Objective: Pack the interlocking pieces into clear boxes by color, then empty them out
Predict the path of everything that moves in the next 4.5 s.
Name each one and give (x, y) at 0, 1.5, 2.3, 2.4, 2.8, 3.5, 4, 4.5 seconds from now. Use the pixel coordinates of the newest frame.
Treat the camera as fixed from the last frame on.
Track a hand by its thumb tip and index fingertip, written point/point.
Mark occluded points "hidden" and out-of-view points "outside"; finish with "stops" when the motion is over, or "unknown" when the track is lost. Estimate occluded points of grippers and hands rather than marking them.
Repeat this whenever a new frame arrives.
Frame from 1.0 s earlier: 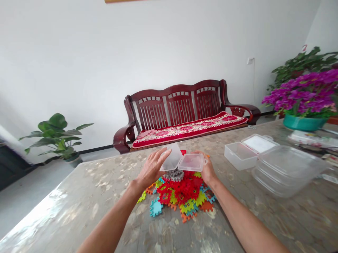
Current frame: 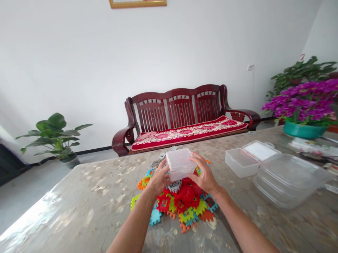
small clear plastic box with hinged lid: (181, 164) (185, 165) (190, 161) (191, 158) (215, 137) (227, 145) stops
pile of colorful interlocking pieces: (177, 195) (177, 195) (177, 195) (177, 195) (177, 195) (177, 195) (177, 195) (181, 178)
left hand: (174, 163)/(170, 158) (182, 161)/(178, 157) (188, 169)/(181, 155) (186, 170)/(180, 156) (164, 171)/(162, 164) (144, 176)/(146, 171) (167, 154)/(167, 150) (177, 154)/(177, 151)
right hand: (190, 173)/(189, 159) (193, 165)/(189, 161) (197, 148)/(193, 146) (201, 141)/(198, 139) (227, 124)/(226, 125) (241, 131)/(245, 129) (200, 160)/(199, 158) (205, 160)/(201, 161)

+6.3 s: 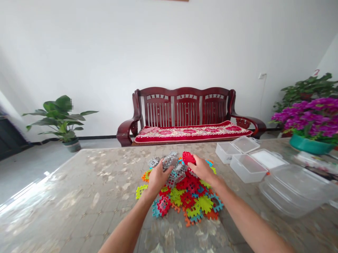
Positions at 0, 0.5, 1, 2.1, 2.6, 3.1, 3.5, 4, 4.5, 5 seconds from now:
pile of colorful interlocking pieces: (182, 187) (182, 187) (182, 186) (182, 185) (183, 183) (182, 181) (183, 181) (184, 181) (180, 181) (179, 179)
left hand: (171, 167)/(167, 162) (161, 178)/(156, 163) (173, 208)/(172, 180) (175, 168)/(178, 164) (201, 229)/(200, 192) (195, 203)/(200, 184) (186, 173)/(186, 163) (170, 166)/(166, 159) (216, 230)/(216, 200) (208, 193)/(211, 186)
right hand: (190, 163)/(188, 160) (191, 158)/(189, 154) (184, 162)/(186, 157) (181, 152)/(179, 153) (205, 158)/(206, 158) unknown

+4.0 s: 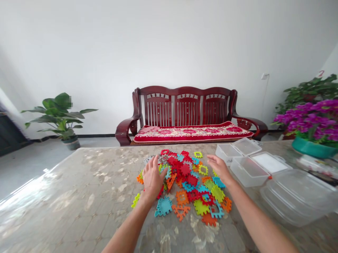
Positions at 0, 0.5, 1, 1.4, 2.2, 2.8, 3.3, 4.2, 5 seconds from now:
pile of colorful interlocking pieces: (182, 184) (178, 183) (176, 181) (174, 183) (173, 184) (172, 185) (172, 186) (170, 185) (164, 183)
left hand: (168, 167)/(164, 161) (214, 236)/(215, 205) (206, 197)/(210, 190) (184, 169)/(185, 162) (160, 170)/(165, 166) (154, 159)/(154, 157) (152, 165)/(151, 158) (208, 220)/(207, 193) (181, 194)/(177, 178)
right hand: (208, 161)/(205, 157) (212, 171)/(210, 170) (207, 166)/(206, 174) (205, 156)/(201, 155) (183, 160)/(183, 159) (184, 169)/(178, 164) (186, 155)/(183, 153) (204, 166)/(202, 164) (218, 165)/(210, 163)

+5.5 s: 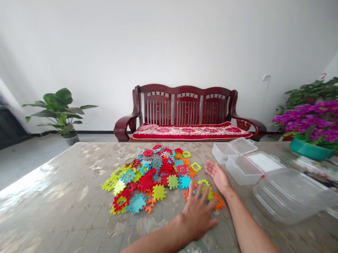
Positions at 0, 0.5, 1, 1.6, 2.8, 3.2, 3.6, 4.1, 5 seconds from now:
pile of colorful interlocking pieces: (156, 178) (151, 178) (152, 178) (143, 179) (121, 182) (126, 177) (128, 173) (124, 178) (95, 190)
left hand: (224, 224)/(218, 201) (203, 194)/(199, 180) (213, 181)/(208, 171) (197, 192)/(194, 178) (159, 153)/(160, 147) (164, 144)/(162, 139) (160, 148)/(160, 145) unknown
right hand: (215, 163)/(208, 163) (216, 163)/(209, 163) (216, 163)/(211, 163) (213, 164)/(209, 164) (199, 165)/(199, 160) (185, 154)/(187, 149) (174, 151)/(175, 148) (157, 155)/(159, 151) (158, 154)/(155, 155)

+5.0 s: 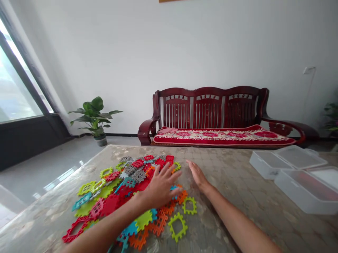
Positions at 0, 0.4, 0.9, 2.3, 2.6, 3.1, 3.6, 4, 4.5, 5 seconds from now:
pile of colorful interlocking pieces: (132, 197) (124, 200) (125, 198) (124, 201) (130, 194) stops
left hand: (180, 189)/(181, 172) (192, 211)/(193, 193) (180, 193)/(185, 185) (191, 184)/(187, 173) (190, 184)/(187, 174) (188, 189)/(184, 178) (188, 188)/(184, 177) (187, 188)/(183, 177) (187, 188)/(183, 177) (189, 184)/(185, 173)
right hand: (190, 161)/(184, 161) (211, 180)/(204, 180) (214, 184)/(207, 184) (214, 185)/(208, 184) (214, 185)/(208, 185) (230, 184)/(225, 176) (247, 169)/(246, 161) (257, 168)/(256, 160) (259, 168)/(254, 162) (239, 180)/(242, 173)

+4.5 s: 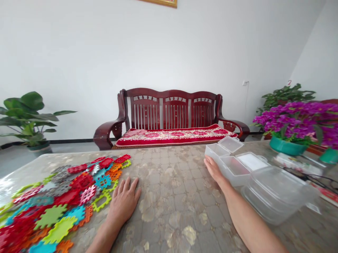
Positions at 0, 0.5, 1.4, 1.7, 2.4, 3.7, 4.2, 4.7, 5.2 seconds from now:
pile of colorful interlocking pieces: (63, 200) (63, 200) (63, 200) (44, 222) (69, 214) (117, 191) (121, 186) (122, 181) (120, 179)
left hand: (138, 190)/(136, 179) (141, 185)/(140, 175) (59, 174)/(63, 165) (4, 207)/(12, 201) (49, 192)/(46, 190) (139, 177)/(133, 172) (157, 163)/(156, 156) (140, 151)/(138, 145) (140, 153)/(137, 151)
right hand: (204, 160)/(203, 155) (190, 172)/(194, 166) (183, 176)/(185, 170) (183, 175)/(185, 170) (183, 175)/(185, 170) (182, 175)/(184, 169) stops

